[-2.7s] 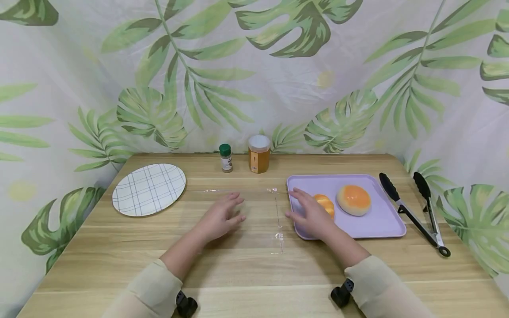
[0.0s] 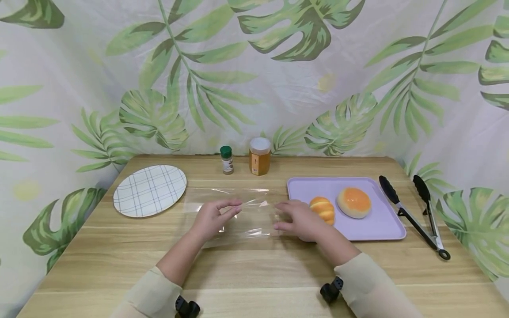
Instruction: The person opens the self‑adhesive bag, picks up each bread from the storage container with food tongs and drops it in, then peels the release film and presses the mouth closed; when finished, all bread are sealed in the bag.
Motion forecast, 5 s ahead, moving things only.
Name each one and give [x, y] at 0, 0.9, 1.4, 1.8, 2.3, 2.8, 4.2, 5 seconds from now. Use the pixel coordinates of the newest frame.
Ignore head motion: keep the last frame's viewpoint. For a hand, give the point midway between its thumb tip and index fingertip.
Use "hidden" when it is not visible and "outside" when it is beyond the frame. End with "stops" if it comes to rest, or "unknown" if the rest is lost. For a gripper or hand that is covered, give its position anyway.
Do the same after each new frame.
round golden bun: [354, 202] [354, 202] [354, 202] [354, 202] [354, 202] [354, 202] [353, 197] [299, 204]
black and steel food tongs: [418, 217] [418, 217] [419, 219] [418, 218] [416, 215] [398, 222] [392, 222] [343, 219]
right hand: [265, 215] [376, 204] [411, 213] [409, 215] [411, 216] [397, 226] [391, 227] [345, 220]

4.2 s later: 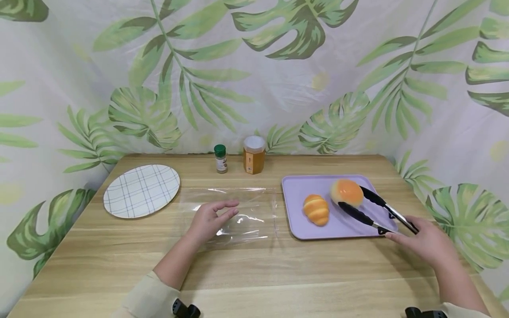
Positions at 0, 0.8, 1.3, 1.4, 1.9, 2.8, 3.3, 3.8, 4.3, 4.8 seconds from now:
round golden bun: [347, 194] [295, 202] [269, 214] [264, 215] [242, 217] hidden hidden [224, 228] stops
black and steel food tongs: [384, 219] [338, 217] [310, 218] [304, 218] [279, 218] [261, 220] [259, 220] [279, 216] [316, 216] [351, 222]
right hand: [383, 223] [339, 218] [312, 217] [306, 217] [281, 217] [262, 216] [259, 215] [279, 216] [318, 217] [351, 224]

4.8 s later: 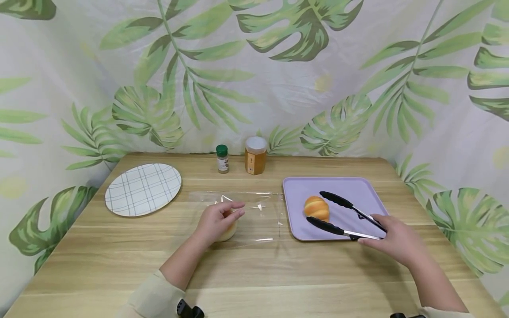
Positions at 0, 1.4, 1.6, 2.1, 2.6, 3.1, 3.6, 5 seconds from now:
striped croissant: [317, 210] [298, 211] [288, 215] [263, 220] [254, 212] stops
black and steel food tongs: [352, 223] [339, 225] [330, 225] [302, 224] [291, 217] [289, 218] [301, 219] [410, 213]
right hand: [352, 226] [339, 227] [331, 227] [305, 223] [293, 216] [290, 217] [301, 218] [404, 208]

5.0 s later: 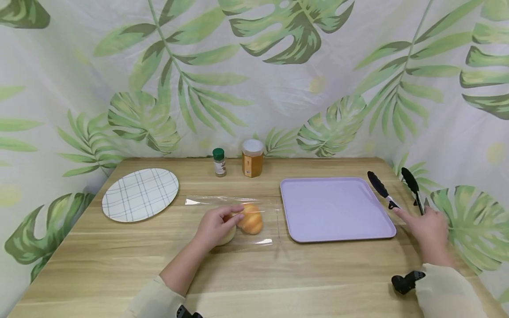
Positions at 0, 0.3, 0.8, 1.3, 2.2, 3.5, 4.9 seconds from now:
clear self-adhesive plastic bag: [231, 222] [232, 222] [232, 222] [230, 221] [223, 222] [226, 224] [244, 210]
round golden bun: [224, 231] [224, 231] [224, 231] [224, 231] [211, 227] [221, 229] [249, 219]
striped croissant: [250, 219] [250, 219] [250, 219] [248, 215] [241, 208] [243, 209] [240, 190]
left hand: [235, 212] [235, 212] [235, 212] [234, 208] [230, 202] [240, 186] [211, 173]
right hand: [401, 207] [400, 210] [403, 207] [346, 199] [256, 222] [256, 230] [276, 183]

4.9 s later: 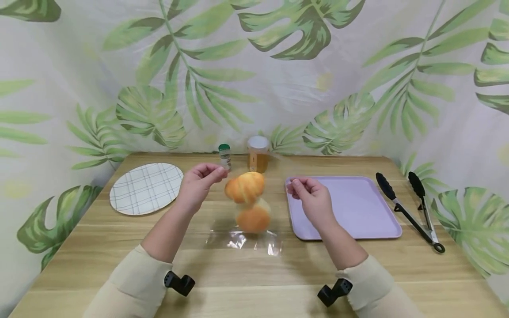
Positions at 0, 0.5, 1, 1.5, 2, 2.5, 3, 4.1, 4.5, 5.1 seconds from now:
clear self-adhesive plastic bag: [249, 208] [255, 191] [257, 194] [258, 201] [257, 205] [256, 205] [254, 207] [252, 210] stops
striped croissant: [245, 187] [247, 182] [249, 190] [251, 205] [252, 209] [251, 209] [251, 212] [252, 215] stops
left hand: [216, 169] [214, 156] [210, 164] [209, 182] [211, 185] [214, 182] [213, 184] [222, 187] [225, 189] [227, 194]
right hand: [282, 181] [284, 163] [291, 166] [293, 180] [290, 184] [292, 177] [293, 180] [242, 184] [222, 186] [225, 189]

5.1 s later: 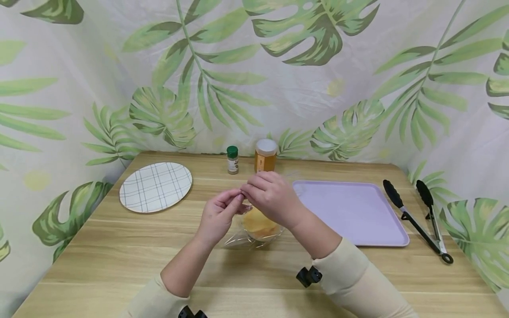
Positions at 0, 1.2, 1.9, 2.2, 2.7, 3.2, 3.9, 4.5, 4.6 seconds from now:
thin clear release film strip: hidden [279, 175] [320, 173] [340, 173] [365, 179] [421, 189] [400, 226] hidden hidden
left hand: [236, 195] [229, 184] [225, 182] [220, 180] stops
right hand: [234, 190] [292, 161] [348, 162] [370, 165] [398, 171] [424, 182] [390, 224] [322, 249] [317, 252]

